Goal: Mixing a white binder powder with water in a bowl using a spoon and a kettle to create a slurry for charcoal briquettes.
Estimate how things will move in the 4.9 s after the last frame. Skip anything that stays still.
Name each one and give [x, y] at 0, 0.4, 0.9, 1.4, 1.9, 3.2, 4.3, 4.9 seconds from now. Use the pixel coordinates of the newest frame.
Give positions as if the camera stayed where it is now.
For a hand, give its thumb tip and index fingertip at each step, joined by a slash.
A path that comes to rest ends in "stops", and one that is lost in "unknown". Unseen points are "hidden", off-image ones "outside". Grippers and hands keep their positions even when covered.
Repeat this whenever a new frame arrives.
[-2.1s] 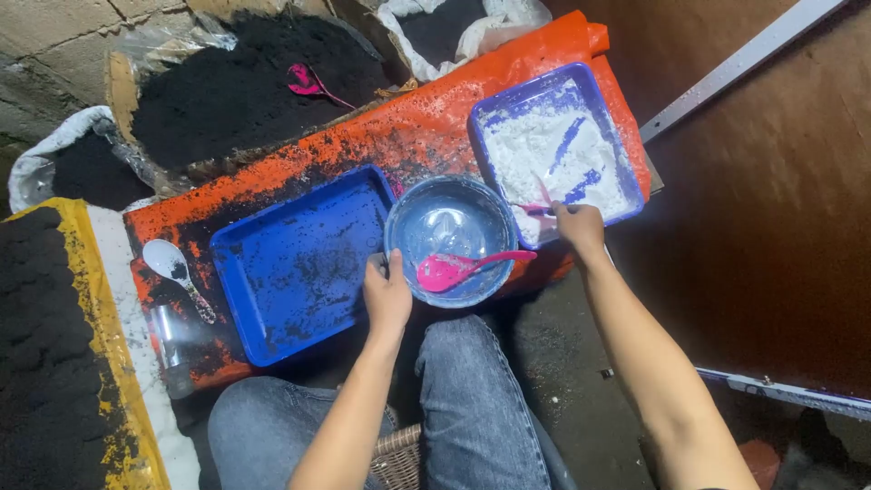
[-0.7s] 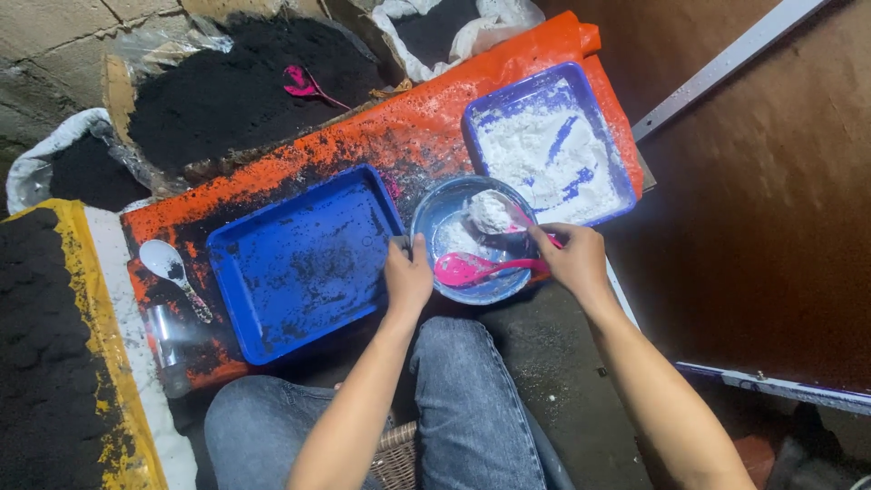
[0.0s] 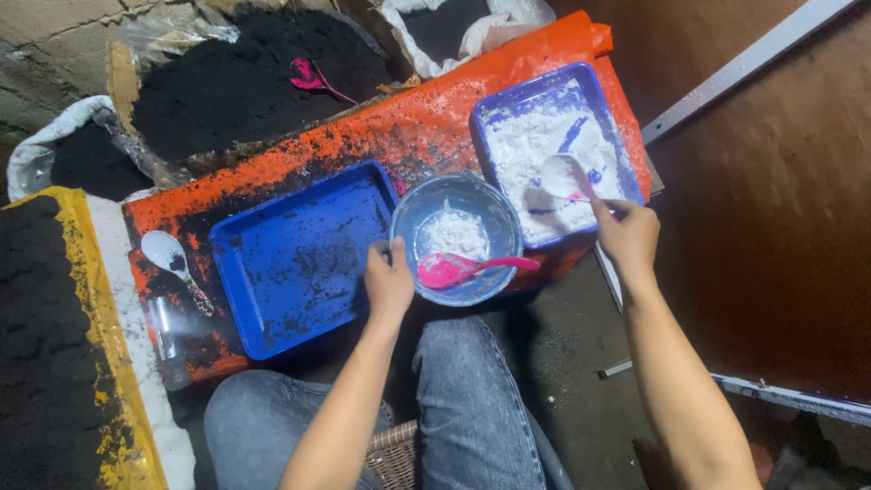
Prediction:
round blue bowl: [456, 241] [438, 241] [439, 241] [442, 242] [443, 244] [448, 241] [476, 234] [446, 235]
pink plastic spoon: [582, 185] [553, 161] [523, 144] [543, 186] [626, 184] [553, 221] [532, 214] [574, 206]
left hand: [403, 237]/[397, 246] [384, 244]/[381, 254] [386, 243]/[382, 253] [389, 242]/[387, 253] [382, 243]/[386, 249] [393, 241]/[390, 250] [424, 225]/[415, 235] [392, 234]/[389, 244]
right hand: [596, 199]/[601, 204] [558, 173]/[563, 168] [535, 153]/[530, 155] [562, 199]/[558, 200] [641, 198]/[640, 190] [563, 228]/[566, 228] [546, 229]/[548, 221] [586, 219]/[590, 218]

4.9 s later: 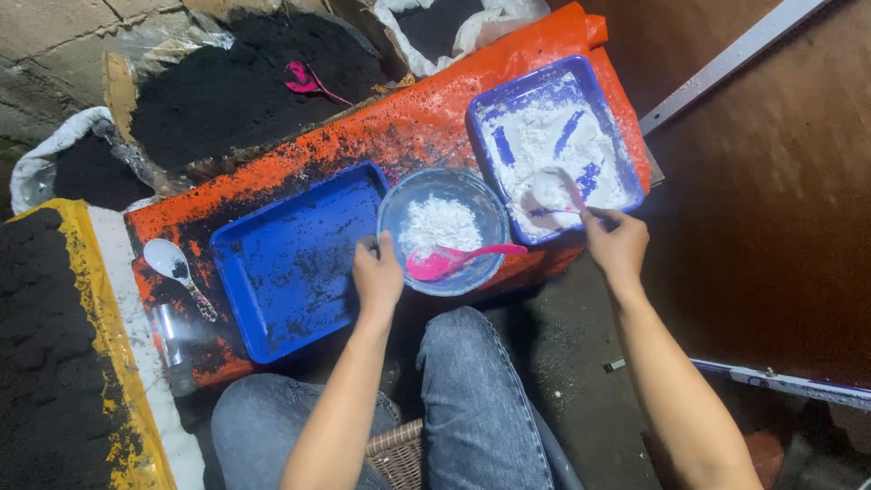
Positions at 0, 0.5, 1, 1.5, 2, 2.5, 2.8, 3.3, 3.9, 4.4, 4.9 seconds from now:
round blue bowl: [444, 233] [437, 233] [439, 235] [435, 234] [434, 232] [437, 233] [436, 231] [440, 231] [465, 228] [462, 234] [446, 233]
pink plastic spoon: [572, 199] [554, 202] [552, 220] [561, 216] [544, 183] [617, 175] [577, 194] [544, 208] [540, 195] [552, 186] [589, 198]
left hand: [389, 234]/[386, 243] [382, 235]/[377, 243] [384, 236]/[380, 244] [381, 238]/[375, 245] [380, 235]/[375, 244] [382, 233]/[380, 244] [383, 233]/[379, 242] [385, 230]/[381, 241] [411, 223]/[404, 233] [406, 229]/[396, 236] [390, 231]/[384, 238]
right hand: [584, 212]/[588, 211] [566, 215]/[569, 212] [561, 231]/[566, 228] [574, 232]/[578, 228] [551, 196]/[556, 193] [622, 189]/[626, 184] [582, 203]/[586, 199] [553, 216]/[557, 217] [557, 214]/[558, 212] [567, 206]/[570, 202] [599, 215]/[604, 211]

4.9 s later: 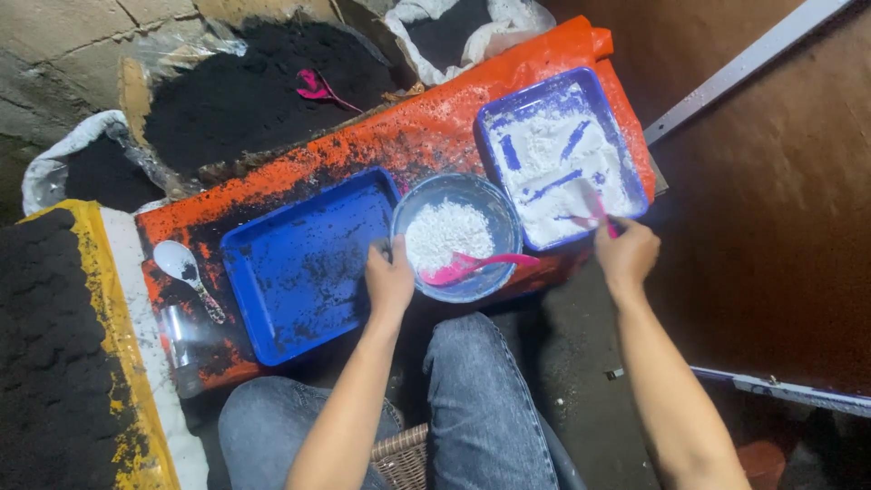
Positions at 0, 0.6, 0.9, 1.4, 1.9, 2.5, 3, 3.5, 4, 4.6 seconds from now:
round blue bowl: [456, 238] [458, 237] [467, 238] [469, 242] [470, 244] [473, 245] [458, 250] [466, 270] [435, 307] [379, 348]
pink plastic spoon: [596, 207] [561, 220] [579, 205] [539, 207] [498, 233] [496, 239] [573, 203] [569, 235] stops
pink plastic spoon: [475, 265] [475, 265] [475, 265] [475, 265] [475, 265] [475, 265] [475, 265] [475, 265] [427, 469] [325, 486]
left hand: [401, 236]/[394, 243] [403, 236]/[398, 245] [414, 232]/[407, 242] [419, 235]/[408, 243] [416, 238]/[406, 244] [420, 242]/[412, 249] [402, 252]/[395, 259] [402, 275]/[399, 280] [370, 319]/[364, 322] [312, 372]/[309, 371]
right hand: [605, 223]/[610, 219] [566, 231]/[571, 235] [582, 220]/[590, 223] [550, 221]/[555, 215] [514, 245]/[517, 239] [514, 251]/[516, 242] [586, 213]/[587, 209] [565, 271]/[557, 271] [484, 322]/[497, 319] [429, 341]/[439, 333]

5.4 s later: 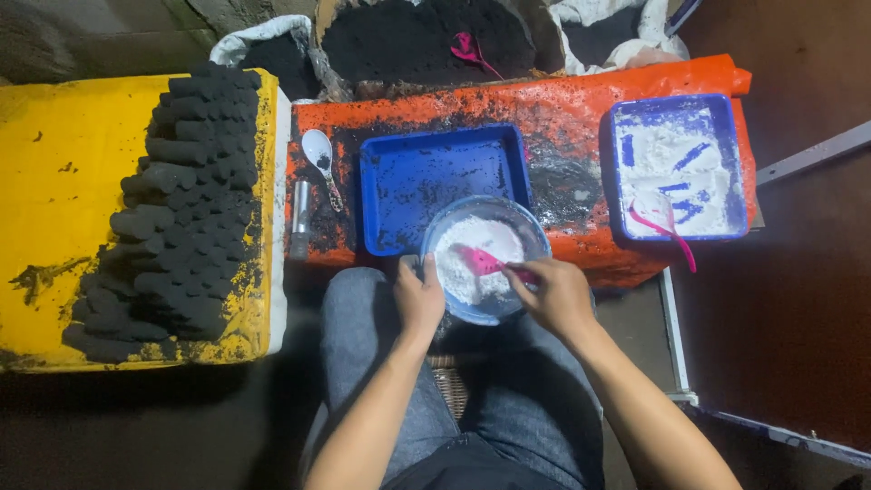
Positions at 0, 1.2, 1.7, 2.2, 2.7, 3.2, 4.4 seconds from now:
round blue bowl: [486, 260] [479, 256] [485, 256] [483, 252] [489, 250] [512, 247] [591, 217]
pink plastic spoon: [497, 265] [524, 243] [517, 229] [518, 259] [512, 262] [538, 248] [605, 237]
left hand: [428, 253]/[417, 259] [424, 250]/[409, 255] [430, 247]/[417, 253] [425, 246]/[413, 253] [431, 243]/[419, 249] [454, 237]/[439, 240] [544, 196]/[528, 199]
right hand: [504, 275]/[510, 271] [527, 264]/[534, 257] [523, 253]/[525, 242] [529, 266]/[528, 262] [532, 260]/[535, 260] [563, 251]/[566, 248] [629, 252]/[641, 248]

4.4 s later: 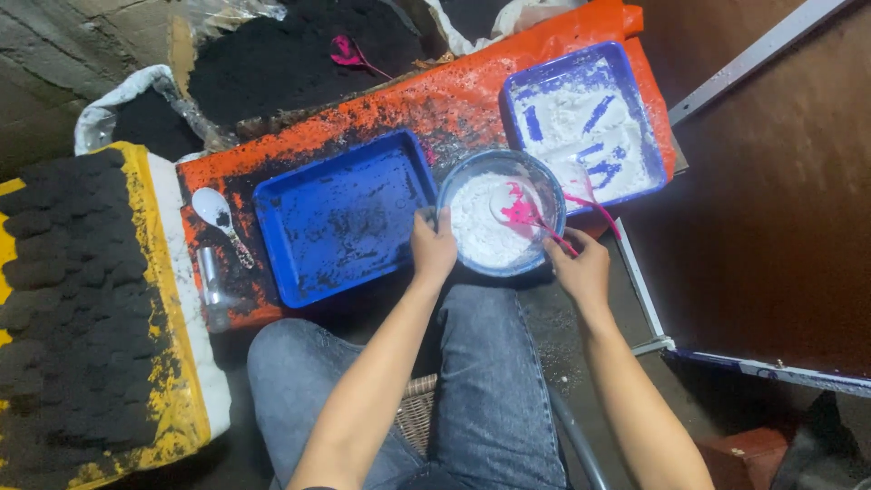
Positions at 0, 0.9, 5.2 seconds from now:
round blue bowl: [501, 214] [492, 197] [338, 238]
pink plastic spoon: [533, 219] [523, 202] [337, 243]
left hand: [445, 207]/[435, 210] [441, 200]/[434, 197] [282, 260]/[284, 255]
right hand: [547, 241]/[560, 232] [535, 219]/[548, 213] [612, 134]/[610, 144]

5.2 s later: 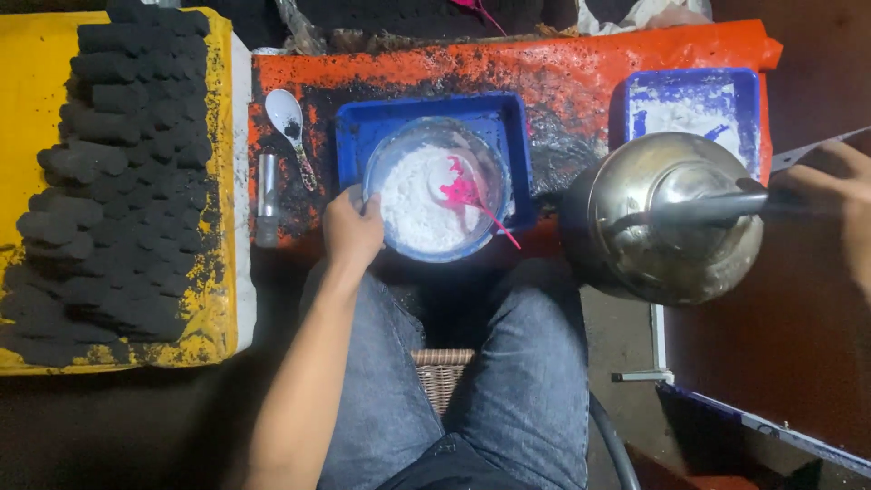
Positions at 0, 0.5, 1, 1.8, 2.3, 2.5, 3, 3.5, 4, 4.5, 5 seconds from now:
round blue bowl: [437, 189] [449, 180] [458, 180] [463, 199] [478, 246] [478, 264] [456, 195] [459, 174] stops
steel kettle with black handle: [670, 218] [691, 235] [706, 247] [693, 208] [729, 256] [718, 274] [659, 219] [612, 149] [573, 144] [572, 141] [577, 157]
left hand: [377, 195]/[372, 190] [392, 184]/[376, 187] [396, 188]/[390, 180] [398, 204]/[393, 193] [410, 226]/[403, 214] [413, 234]/[404, 221] [395, 185]/[391, 179] [405, 174]/[401, 168] [408, 168]/[405, 164] stops

